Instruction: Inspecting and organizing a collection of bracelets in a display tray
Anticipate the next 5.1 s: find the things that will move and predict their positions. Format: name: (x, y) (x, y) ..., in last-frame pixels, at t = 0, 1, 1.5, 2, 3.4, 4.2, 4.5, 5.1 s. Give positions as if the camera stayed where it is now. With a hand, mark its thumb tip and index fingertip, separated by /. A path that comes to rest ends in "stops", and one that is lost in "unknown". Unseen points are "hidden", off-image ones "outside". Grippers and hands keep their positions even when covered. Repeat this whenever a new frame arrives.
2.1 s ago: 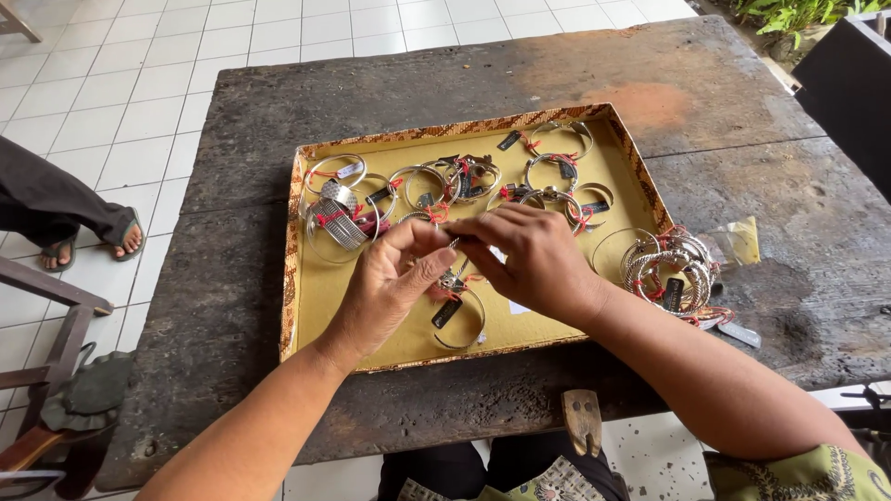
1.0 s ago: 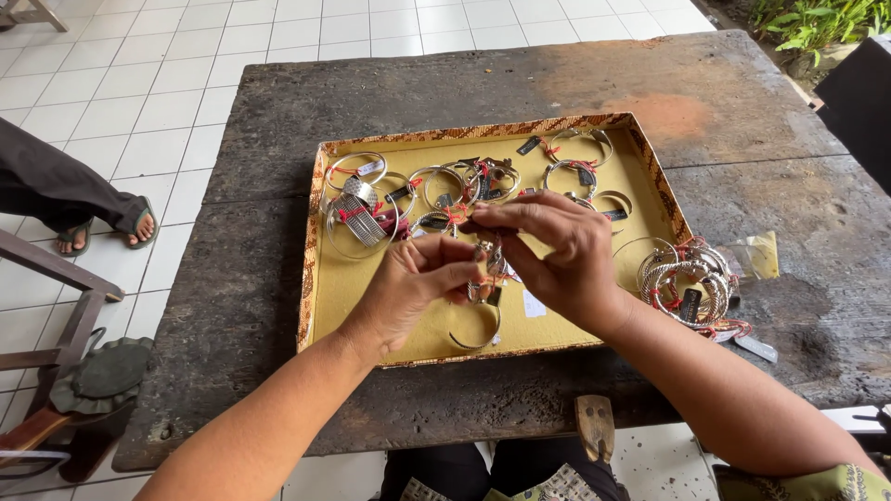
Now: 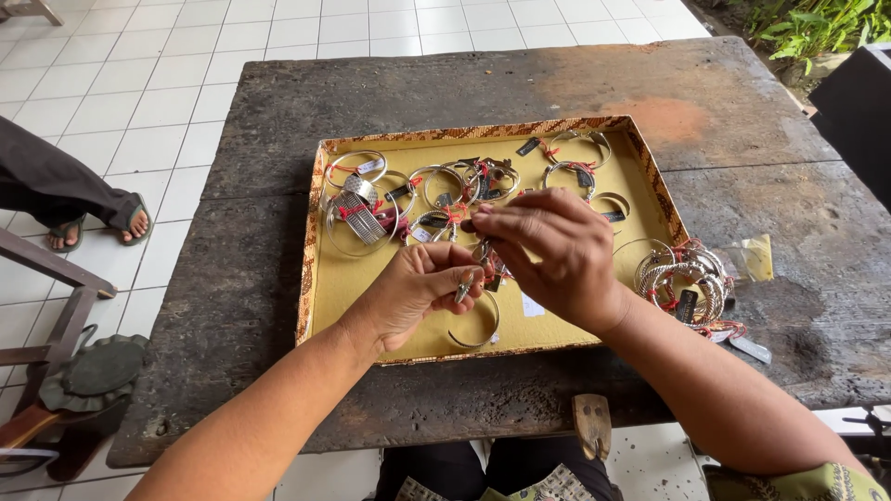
twisted silver bracelet with tags: (473, 271) (469, 254) (453, 266) (462, 270) (449, 246) (474, 251) (485, 260) (489, 272)
small maroon polishing cloth: (480, 230) (470, 227) (474, 225) hidden (460, 231) (490, 235) (507, 246) (513, 244)
left hand: (481, 270)/(483, 270) (478, 255)/(477, 252) (468, 258)/(463, 256) (479, 268)/(481, 268) (453, 232)/(465, 258) (459, 242)/(476, 258) (458, 242)/(475, 252) (461, 239)/(486, 256)
right hand: (486, 231)/(469, 222) (471, 232)/(470, 216) (485, 234)/(472, 203) (477, 241)/(468, 232) (467, 235)/(445, 206) (491, 236)/(475, 225) (503, 241)/(484, 231) (507, 233)/(490, 235)

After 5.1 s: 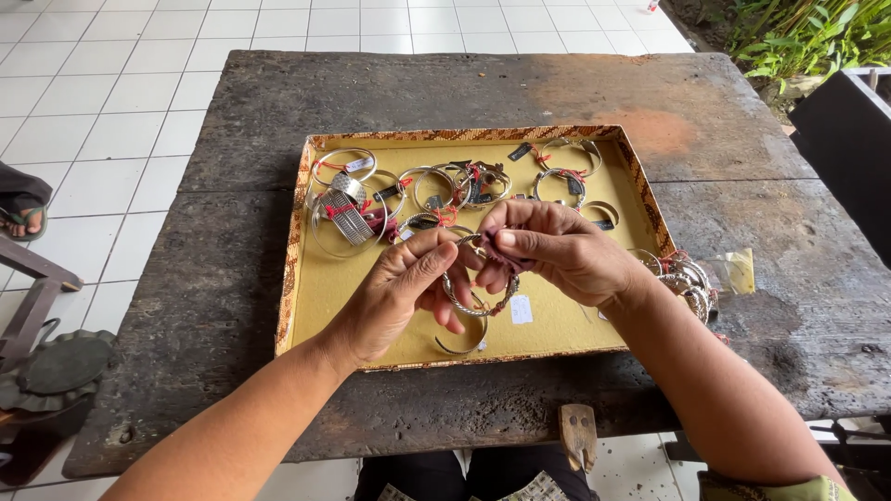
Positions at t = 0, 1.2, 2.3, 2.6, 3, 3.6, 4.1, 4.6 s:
twisted silver bracelet with tags: (480, 278) (474, 263) (458, 241) (447, 233) (445, 232) (434, 224) (460, 246) (470, 245)
small maroon polishing cloth: (505, 250) (486, 245) (535, 201) (495, 231) (481, 241) (477, 216) (484, 217) (479, 243)
left hand: (453, 243)/(477, 262) (466, 267)/(464, 283) (444, 238)/(463, 257) (457, 241)/(459, 240) (463, 242)/(460, 247) (445, 231)/(444, 238) (440, 233)/(455, 268) (448, 247)/(457, 286)
right hand: (500, 239)/(483, 241) (476, 257)/(453, 203) (538, 180)/(513, 180) (491, 230)/(480, 208) (469, 267)/(466, 219) (511, 211)/(515, 200) (484, 217)/(492, 219) (477, 236)/(470, 227)

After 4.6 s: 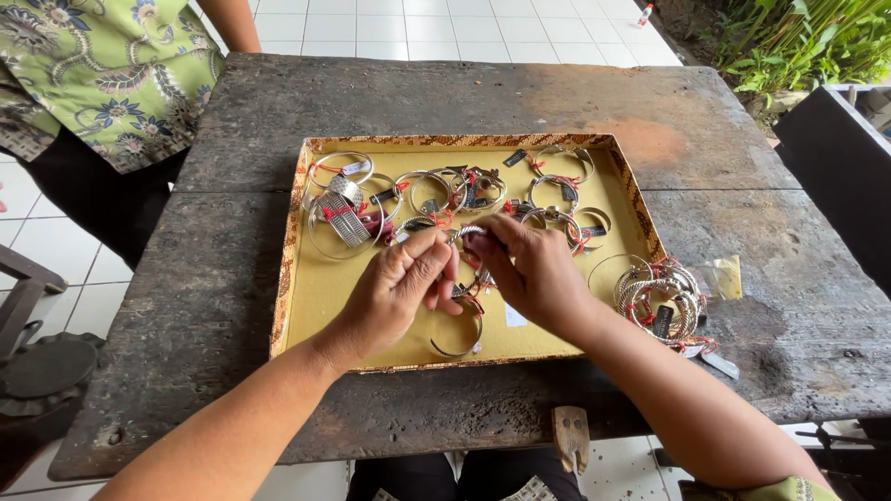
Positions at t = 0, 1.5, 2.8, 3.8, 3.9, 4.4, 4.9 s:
twisted silver bracelet with tags: (469, 248) (438, 261) (456, 286) (460, 291) (462, 280) (457, 277) (472, 267)
small maroon polishing cloth: (477, 246) (445, 269) (477, 257) (451, 256) (457, 250) (459, 246) (473, 254)
left hand: (448, 249)/(456, 288) (432, 223)/(472, 234) (455, 244)/(493, 270) (461, 270)/(483, 281) (468, 275)/(483, 273) (454, 263)/(479, 268) (485, 306)/(483, 232)
right hand: (476, 239)/(469, 230) (435, 277)/(440, 300) (455, 257)/(465, 249) (466, 261)/(474, 263) (472, 257)/(486, 248) (464, 259)/(484, 254) (462, 255)/(478, 247)

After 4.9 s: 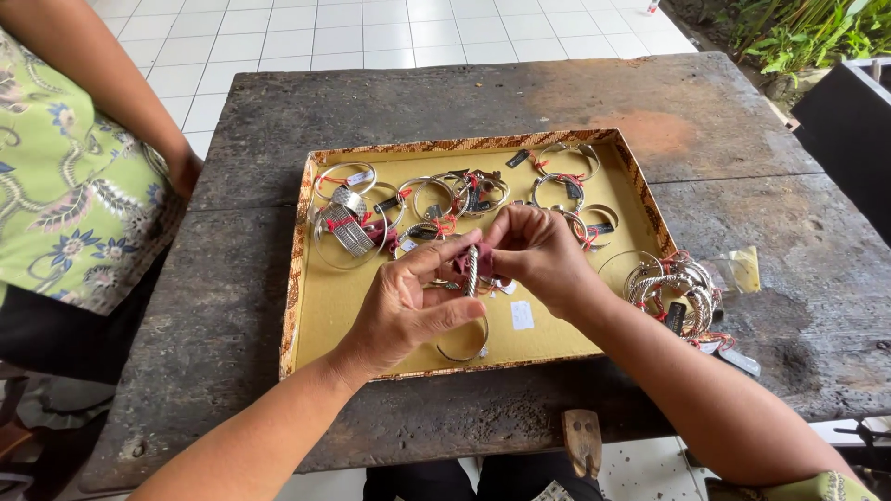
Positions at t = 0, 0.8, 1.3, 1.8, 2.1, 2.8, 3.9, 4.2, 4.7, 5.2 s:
twisted silver bracelet with tags: (472, 274) (479, 283) (462, 289) (447, 278) (440, 276) (461, 280) (464, 284) (464, 311) (474, 285) (485, 288)
small maroon polishing cloth: (475, 260) (469, 261) (479, 266) (477, 270) (472, 260) (465, 260) (467, 266) (451, 278) (458, 266) (478, 241)
left hand: (485, 314)/(483, 238) (493, 332)/(482, 230) (464, 284)/(480, 261) (441, 260)/(470, 244) (430, 234)/(473, 254) (467, 280)/(476, 254) (476, 313)/(478, 253) (461, 293)/(484, 298) (489, 338)/(480, 248) (488, 316)/(488, 266)
right hand: (464, 262)/(479, 253) (465, 265)/(481, 258) (472, 262)/(486, 261) (469, 273)/(474, 252) (472, 259)/(479, 253) (465, 249)/(477, 262) (485, 258)/(488, 283) (478, 310)/(478, 315) (476, 261)/(488, 257) (494, 239)/(500, 228)

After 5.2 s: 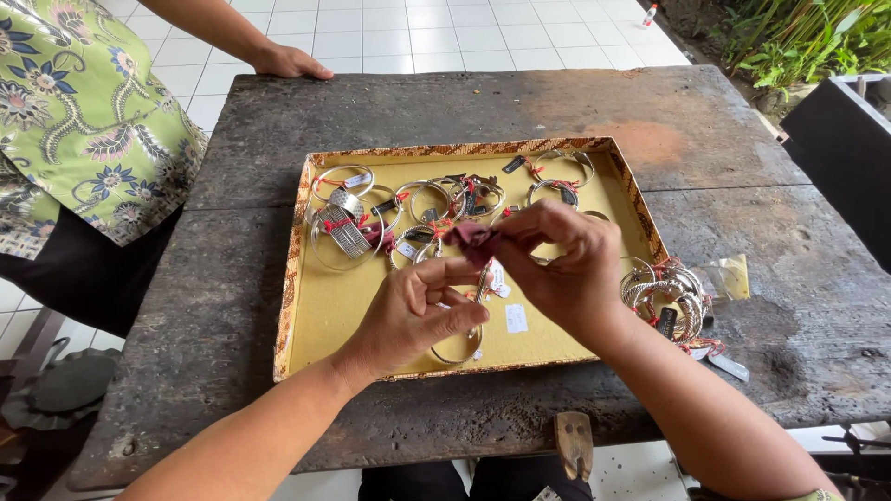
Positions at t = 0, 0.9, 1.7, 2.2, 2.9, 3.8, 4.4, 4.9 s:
twisted silver bracelet with tags: (480, 289) (458, 311) (454, 282) (472, 295) (454, 280) (472, 253) (443, 261) (477, 255)
small maroon polishing cloth: (475, 242) (450, 268) (449, 259) (459, 273) (436, 279) (482, 208) (449, 242) (487, 214)
left hand: (483, 316)/(483, 268) (459, 271)/(480, 294) (463, 290)/(468, 255) (486, 341)/(483, 249) (467, 292)/(477, 228) (442, 256)/(453, 247) (444, 250)/(448, 265) (460, 279)/(462, 281)
right hand: (490, 241)/(496, 230) (457, 279)/(466, 291) (466, 262)/(476, 255) (455, 273)/(471, 268) (452, 284)/(432, 276) (484, 226)/(473, 208) (473, 259)/(427, 249) (498, 211)/(475, 202)

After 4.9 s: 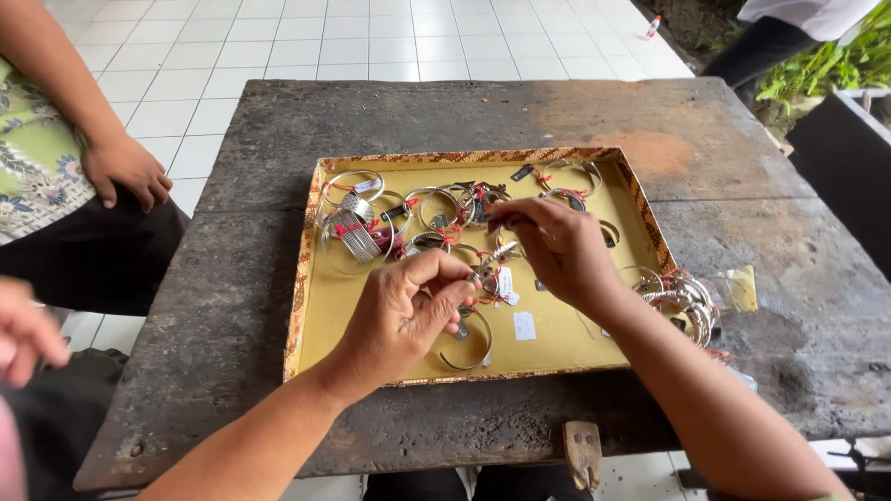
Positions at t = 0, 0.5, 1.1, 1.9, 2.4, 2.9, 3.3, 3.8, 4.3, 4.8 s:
twisted silver bracelet with tags: (493, 263) (460, 276) (479, 278) (479, 269) (474, 264) (482, 283) (480, 294) (493, 278) (481, 278) (468, 278)
small maroon polishing cloth: (503, 223) (474, 247) (480, 262) (486, 250) (485, 249) (503, 279) (499, 297) (519, 252) hidden hidden
left hand: (476, 286)/(477, 289) (471, 283)/(467, 292) (479, 287)/(480, 305) (467, 277)/(471, 296) (465, 276)/(469, 290) (464, 280)/(469, 300) (480, 294)/(484, 315) (475, 288)/(474, 306) (469, 286)/(465, 308) (471, 283)/(472, 298)
right hand: (514, 220)/(491, 211) (482, 259)/(444, 241) (487, 252)/(471, 244) (487, 246)/(477, 238) (488, 250)/(465, 228) (502, 267)/(491, 281) (477, 269)/(480, 305) (501, 204)/(498, 237) (464, 265)/(445, 262) (476, 252)/(466, 255)

